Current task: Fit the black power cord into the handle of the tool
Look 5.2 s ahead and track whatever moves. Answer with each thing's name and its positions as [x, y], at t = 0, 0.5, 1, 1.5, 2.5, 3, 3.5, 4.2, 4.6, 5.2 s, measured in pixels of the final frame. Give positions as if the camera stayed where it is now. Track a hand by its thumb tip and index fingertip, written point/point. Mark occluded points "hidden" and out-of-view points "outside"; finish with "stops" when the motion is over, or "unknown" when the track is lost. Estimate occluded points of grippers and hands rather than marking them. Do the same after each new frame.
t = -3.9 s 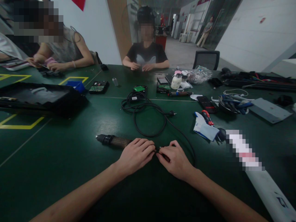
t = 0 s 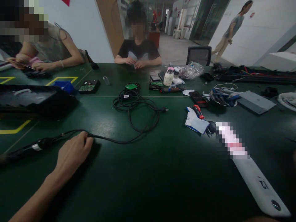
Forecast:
black and brown electric screwdriver: [24, 151] [91, 148] [115, 150] [111, 143] [111, 141] stops
left hand: [93, 137]/[89, 144] [156, 178]/[157, 179] [146, 178]/[145, 178] [139, 154]/[142, 144] [141, 147]/[145, 142] stops

